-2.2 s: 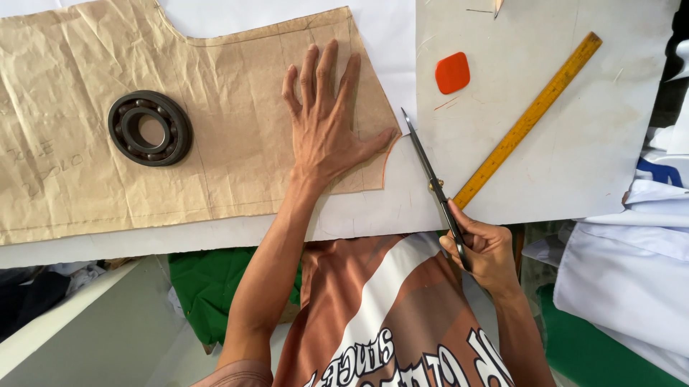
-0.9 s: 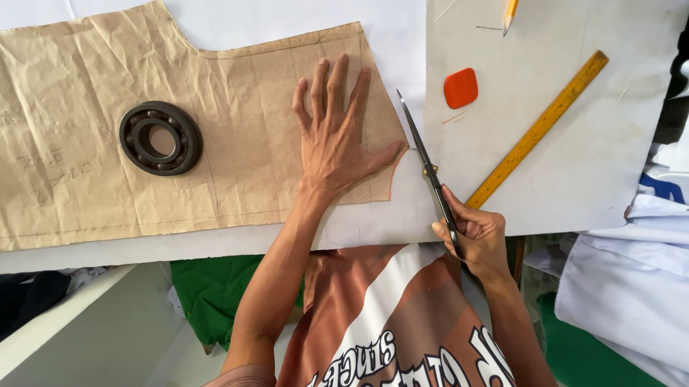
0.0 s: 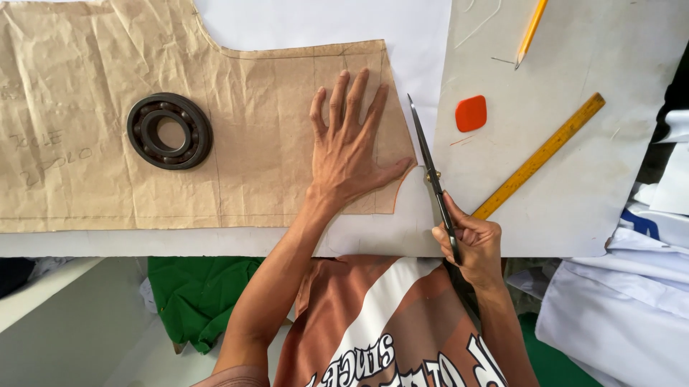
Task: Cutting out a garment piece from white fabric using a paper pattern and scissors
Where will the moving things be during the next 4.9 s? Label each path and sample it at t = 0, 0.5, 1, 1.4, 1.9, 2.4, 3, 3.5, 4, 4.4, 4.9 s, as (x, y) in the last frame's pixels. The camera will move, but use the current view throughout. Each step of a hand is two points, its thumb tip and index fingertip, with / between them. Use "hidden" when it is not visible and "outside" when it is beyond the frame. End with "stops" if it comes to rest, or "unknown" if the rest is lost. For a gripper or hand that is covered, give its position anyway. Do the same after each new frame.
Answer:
black tailor's scissors: (433, 176) (430, 165) (426, 156) (425, 145) (423, 137) (420, 132) (418, 127) (423, 134) (558, 87) (540, 42) (570, 28)
left hand: (414, 158)/(386, 85) (413, 158)/(385, 85) (417, 158)/(384, 84) (412, 157)/(385, 85) (412, 156)/(386, 85) (412, 155)/(385, 84) (413, 154)/(384, 85) (412, 154)/(384, 85) (410, 153)/(402, 95) stops
right hand: (436, 232)/(444, 194) (443, 221)/(443, 185) (451, 212)/(442, 176) (443, 199)/(438, 166) (448, 193)/(438, 158) (443, 189)/(434, 154) (446, 184)/(434, 149) (434, 187)/(436, 153) (621, 109)/(585, 92) (608, 60)/(568, 40) (648, 51)/(601, 18)

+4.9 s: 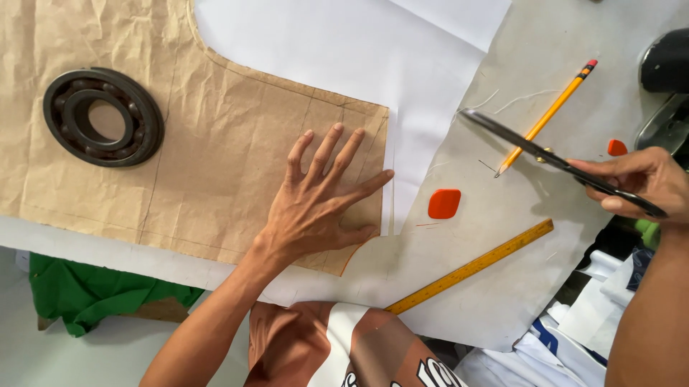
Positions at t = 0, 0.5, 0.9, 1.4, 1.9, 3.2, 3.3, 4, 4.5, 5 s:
black tailor's scissors: (547, 157) (529, 150) (527, 152) (525, 147) (516, 145) (498, 142) (498, 143) (493, 140) stops
left hand: (376, 225)/(391, 170) (376, 225)/(390, 168) (375, 227)/(390, 168) (378, 226)/(392, 167) (376, 227)/(391, 167) (374, 170)/(365, 130) (369, 162)/(364, 130) stops
right hand: (599, 206)/(572, 160) (582, 194)/(551, 149) (575, 196)/(549, 149) (580, 188)/(546, 142) (570, 185)/(536, 140) (549, 186)/(521, 139) (548, 188)/(520, 140) (543, 183)/(513, 136) (547, 178)/(512, 133) (538, 182)/(510, 136)

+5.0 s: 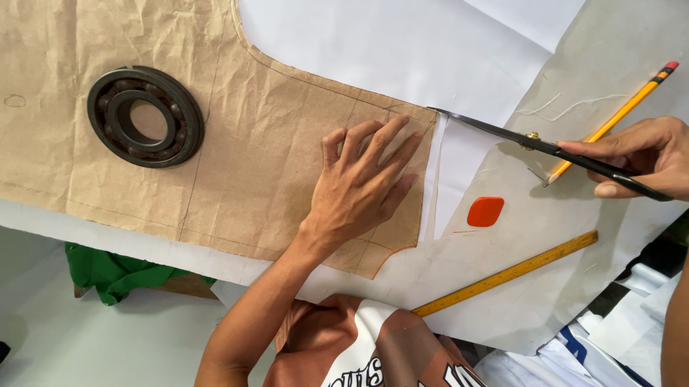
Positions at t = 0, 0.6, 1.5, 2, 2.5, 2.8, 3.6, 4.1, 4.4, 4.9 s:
black tailor's scissors: (539, 145) (528, 140) (512, 132) (510, 131) (504, 129) (497, 127) (487, 123) (479, 122) (472, 120) (465, 122)
left hand: (408, 168)/(415, 138) (407, 169)/(414, 139) (406, 181)/(413, 148) (364, 148)/(345, 107) (362, 147)/(347, 107) (360, 147)/(346, 105) (360, 149)/(344, 105) (356, 148)/(333, 107) (353, 147)/(327, 120) (353, 148)/(326, 129)
right hand: (591, 195)/(564, 142) (582, 195)/(554, 139) (569, 188)/(540, 131) (567, 186)/(537, 130) (560, 186)/(533, 128) (552, 184)/(524, 126) (545, 182)/(515, 121) (537, 182)/(510, 123) (529, 179)/(502, 119) (519, 179)/(493, 117)

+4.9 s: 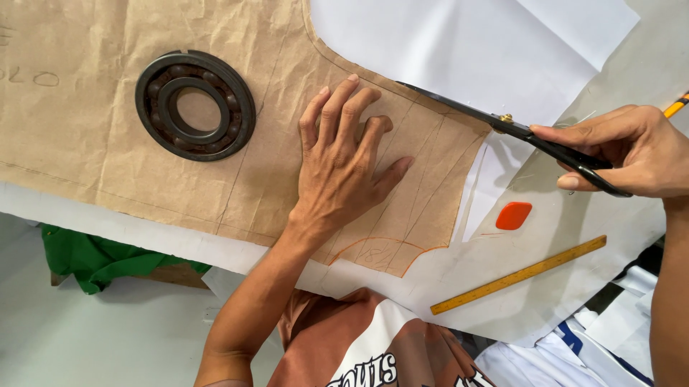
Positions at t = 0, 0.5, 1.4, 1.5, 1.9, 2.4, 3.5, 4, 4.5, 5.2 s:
black tailor's scissors: (509, 128) (500, 124) (488, 120) (487, 119) (481, 121) (471, 117) (454, 112) (446, 115) (437, 119) (419, 131)
left hand: (412, 150)/(385, 130) (414, 149)/(386, 123) (358, 118)/(333, 65) (358, 116)/(333, 67) (349, 106)/(333, 69) (334, 89)/(325, 65) (335, 90)/(310, 37) (331, 84)/(309, 35) (316, 59)/(310, 30) (310, 34)/(304, 13)
right hand: (560, 187)/(540, 126) (550, 184)/(531, 127) (533, 184)/(518, 122) (531, 184)/(515, 121) (523, 186)/(507, 124) (507, 187)/(496, 123) (486, 183)/(479, 122) (473, 186)/(468, 126) (461, 185)/(458, 129) (433, 199)/(439, 141)

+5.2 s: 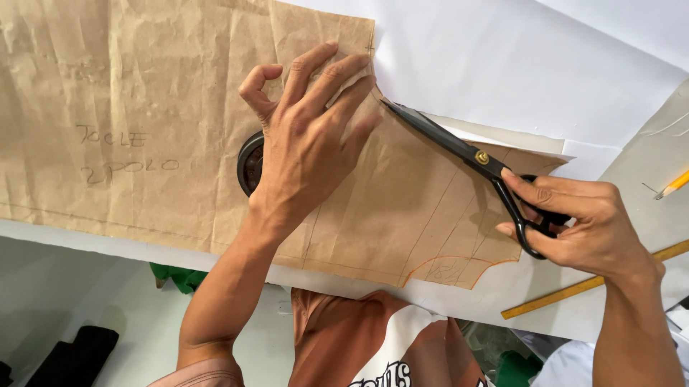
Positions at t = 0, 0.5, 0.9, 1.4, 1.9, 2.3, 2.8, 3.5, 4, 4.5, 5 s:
black tailor's scissors: (481, 160) (471, 164) (466, 169) (452, 174) (436, 177) (422, 184) (412, 186) (393, 185) (385, 179) (382, 169) (385, 166)
left hand: (375, 101)/(369, 86) (363, 90)/(368, 87) (365, 89)/(366, 82) (367, 98)/(366, 46) (370, 97)/(364, 47) (359, 82)/(364, 49) (363, 76)/(364, 51) stops
right hand: (501, 225)/(504, 171) (493, 224)/(492, 179) (474, 235)/(485, 184) (460, 236)/(471, 194) (437, 237)/(452, 197) (412, 245)/(434, 206) (399, 247)/(424, 208) (367, 245)/(397, 209) (353, 238)/(386, 204) (349, 230)/(384, 193) (355, 230)/(389, 191)

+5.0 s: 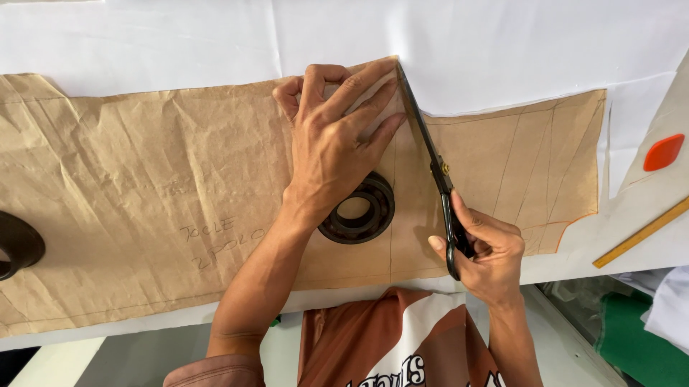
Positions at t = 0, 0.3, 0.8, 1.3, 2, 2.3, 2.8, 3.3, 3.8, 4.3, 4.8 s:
black tailor's scissors: (440, 172) (439, 167) (440, 164) (440, 162) (439, 164) (458, 169) (509, 106) (526, 68) (542, 28) (548, 19) (539, 12)
left hand: (403, 107)/(394, 88) (403, 108)/(395, 89) (399, 108)/(392, 87) (397, 112)/(388, 89) (391, 119)/(384, 95) (393, 119)/(387, 93) (402, 143)/(384, 106) (404, 150)/(385, 107) (398, 144)/(381, 108) (382, 141)/(374, 121) (374, 143)/(373, 123)
right hand: (432, 238)/(453, 194) (432, 233)/(451, 190) (436, 231)/(454, 187) (439, 231)/(454, 188) (448, 232)/(456, 183) (495, 230)/(478, 181) (576, 112)/(555, 128) (618, 100)/(548, 67) (636, 66)/(577, 21) (657, 52)/(594, 0) (650, 37)/outside

